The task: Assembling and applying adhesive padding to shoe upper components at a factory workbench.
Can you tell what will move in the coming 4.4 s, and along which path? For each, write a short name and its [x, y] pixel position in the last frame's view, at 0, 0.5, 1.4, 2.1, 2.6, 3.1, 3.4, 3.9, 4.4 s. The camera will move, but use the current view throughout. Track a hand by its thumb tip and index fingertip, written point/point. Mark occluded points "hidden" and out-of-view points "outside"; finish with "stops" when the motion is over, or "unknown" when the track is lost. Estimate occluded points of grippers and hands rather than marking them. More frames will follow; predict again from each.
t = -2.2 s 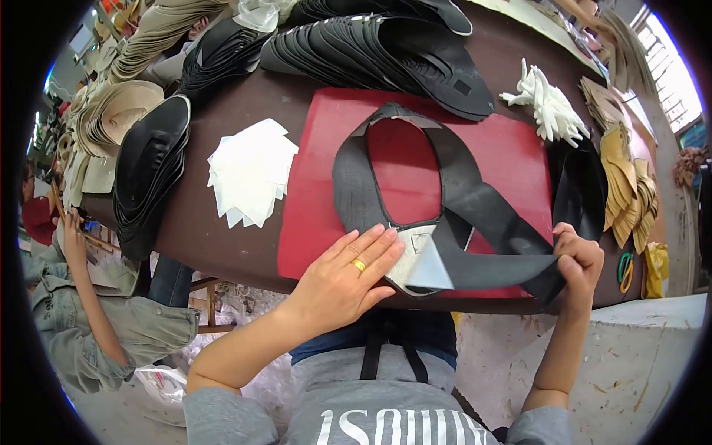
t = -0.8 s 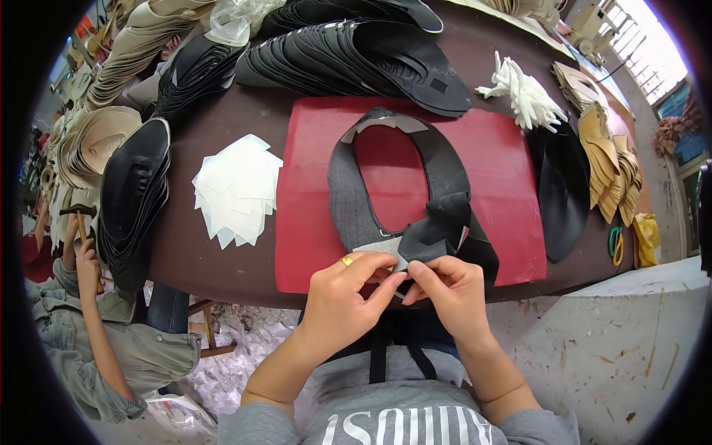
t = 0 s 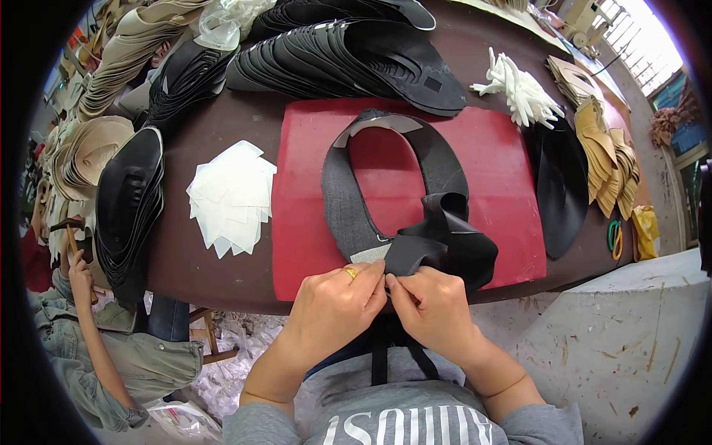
dark shoe upper with white toe cap: [385, 200] [384, 202] [382, 202] [376, 206] [374, 204] [374, 204] [374, 204] [374, 204] [416, 220]
black leather shoe lining: [443, 239] [439, 241] [437, 239] [487, 211] [544, 222] [521, 291] [537, 322] [545, 257] [539, 240]
left hand: [372, 277]/[377, 268] [366, 276]/[369, 258] [358, 281]/[352, 255] [392, 317]/[390, 278] [490, 307]/[493, 248] [497, 259]/[521, 231] [516, 252]/[533, 231] [518, 263]/[531, 238] [477, 315]/[482, 284]
right hand: [395, 284]/[395, 287] [395, 282]/[394, 286] [414, 282]/[418, 292] [545, 169]/[544, 190] [535, 256]/[553, 269] [553, 298]/[557, 264] [566, 317]/[575, 295] [587, 201]/[592, 185] [574, 167]/[569, 149]

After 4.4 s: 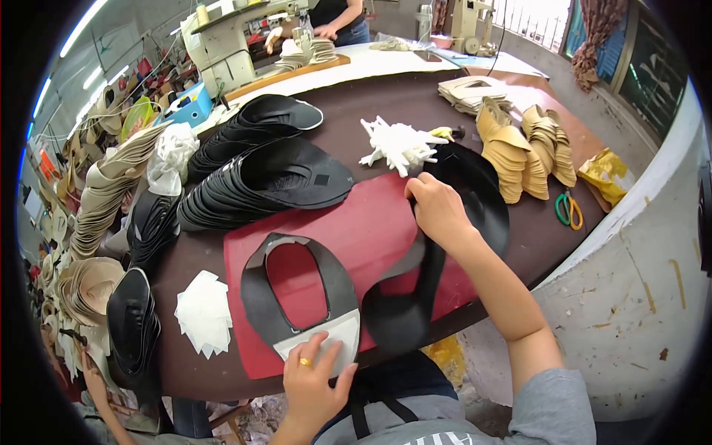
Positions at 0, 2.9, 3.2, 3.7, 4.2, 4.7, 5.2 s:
dark shoe upper with white toe cap: [300, 303] [265, 266] [265, 266] [265, 266] [265, 266] [259, 315] [289, 304]
black leather shoe lining: [409, 284] [282, 313] [290, 324] [297, 321] [300, 320] [304, 325] [301, 302]
left hand: [337, 357]/[323, 336] [265, 329]/[257, 313] [279, 348]/[265, 332] [284, 346]/[267, 331] [283, 349]/[268, 335] [337, 368]/[328, 344] [341, 339]/[326, 313]
right hand: [422, 207]/[410, 194] [313, 291]/[315, 285] [331, 329]/[325, 305] [335, 326]/[329, 305] [337, 327]/[331, 308] [336, 302]/[331, 289] [325, 276]/[320, 269]

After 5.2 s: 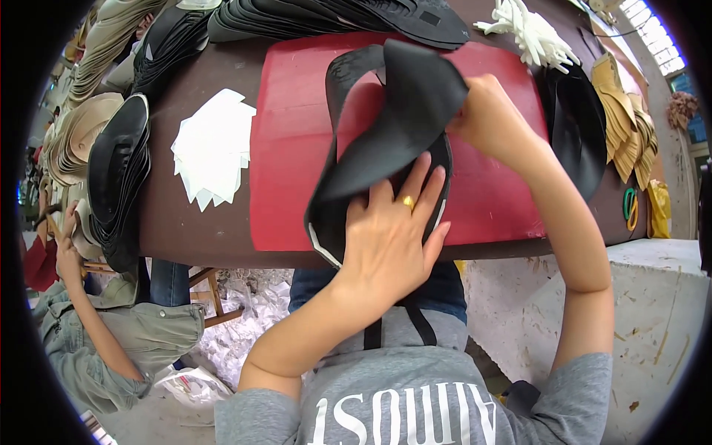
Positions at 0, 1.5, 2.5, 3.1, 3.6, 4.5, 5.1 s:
dark shoe upper with white toe cap: [362, 145] [379, 118] [389, 87] [495, 98] [519, 93] [317, 153] [306, 140]
black leather shoe lining: [389, 145] [368, 121] [375, 93] hidden hidden [324, 169] [311, 180]
left hand: [434, 224]/[428, 175] [447, 144]/[439, 121] [468, 115]/[465, 110] [474, 124]/[468, 127] [489, 116]/[483, 111] [307, 219]/[298, 176] [289, 227]/[285, 195]
right hand: [446, 117]/[441, 104] [493, 90]/[486, 82] [496, 91]/[505, 85] [495, 104]/[511, 109] [512, 105]/[520, 102] [389, 190]/[375, 164] [325, 167]/[344, 143]

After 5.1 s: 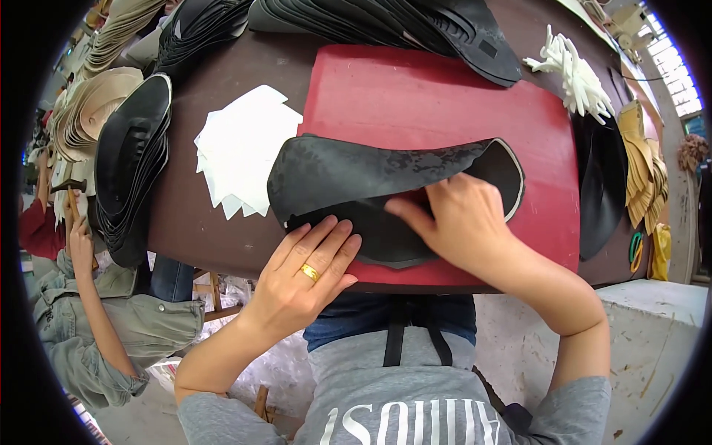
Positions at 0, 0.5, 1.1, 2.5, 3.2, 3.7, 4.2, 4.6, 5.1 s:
dark shoe upper with white toe cap: [384, 184] [382, 183] [393, 187] [393, 143] [389, 140] [122, 93] [120, 165] stops
black leather shoe lining: [384, 228] [387, 229] [398, 222] [392, 113] [391, 110] [130, 77] [124, 160] stops
dark shoe upper with white toe cap: hidden hidden hidden hidden hidden hidden hidden [448, 15] outside
left hand: [352, 275]/[354, 241] [360, 272]/[361, 233] [337, 254]/[346, 209] [353, 311]/[361, 284] [365, 349]/[357, 350] [82, 239]/[79, 229] [95, 219]/[97, 234] [296, 70]/[315, 6] [382, 55]/[401, 8]
right hand: [399, 215]/[422, 191] [391, 205]/[417, 184] [456, 277]/[462, 242] [446, 298]/[437, 282] [423, 361]/[411, 349] [556, 335]/[570, 314] [495, 92]/[491, 71] [466, 43]/[454, 22] unknown

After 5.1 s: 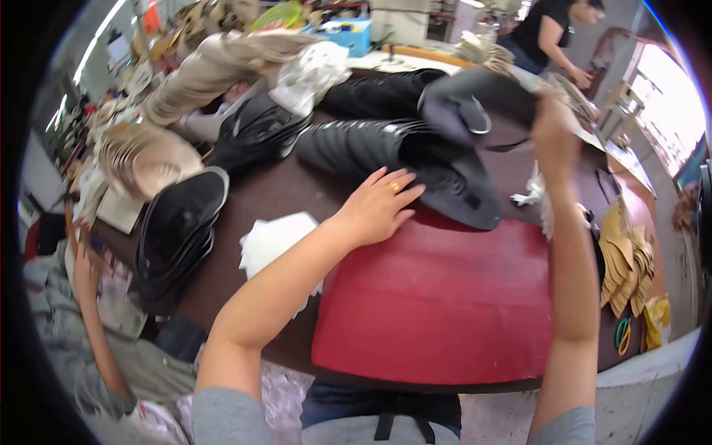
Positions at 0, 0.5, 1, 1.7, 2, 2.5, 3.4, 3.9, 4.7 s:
dark shoe upper with white toe cap: [484, 106] [431, 298] stops
white adhesive pad: hidden hidden hidden hidden hidden hidden [260, 264] [253, 264] [235, 272]
left hand: [404, 217]/[420, 185] [286, 335]/[292, 323] [240, 255]/[244, 228] [249, 247]/[245, 231] [248, 248]/[238, 236] [248, 256]/[236, 245] [229, 262]/[229, 257] [225, 263]/[224, 254] [240, 291]/[228, 258]
right hand: [538, 115]/[532, 102] [343, 256]/[331, 245] [283, 236]/[286, 233] [274, 228]/[274, 222] [271, 231]/[270, 224] [271, 237]/[269, 232] [252, 250]/[241, 243] [240, 249]/[236, 246] [247, 261]/[246, 257]

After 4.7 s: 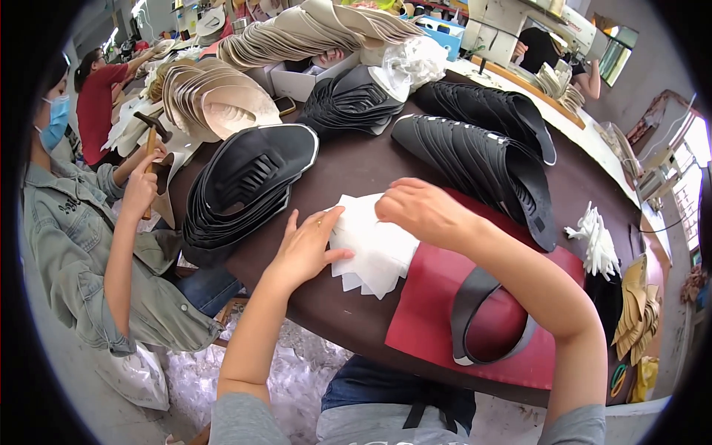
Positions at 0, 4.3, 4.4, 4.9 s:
dark shoe upper with white toe cap: [489, 314] [503, 292] [494, 288] [492, 286]
white adhesive pad: [367, 228] [548, 378] [542, 376] [533, 379]
left hand: [342, 250]/[337, 213] [546, 375]/[550, 356] [549, 370]/[553, 350] [552, 364]/[544, 355]
right hand: [386, 219]/[387, 214] [577, 366]/[572, 378] [570, 360]/[562, 374] [575, 347]/[580, 343]

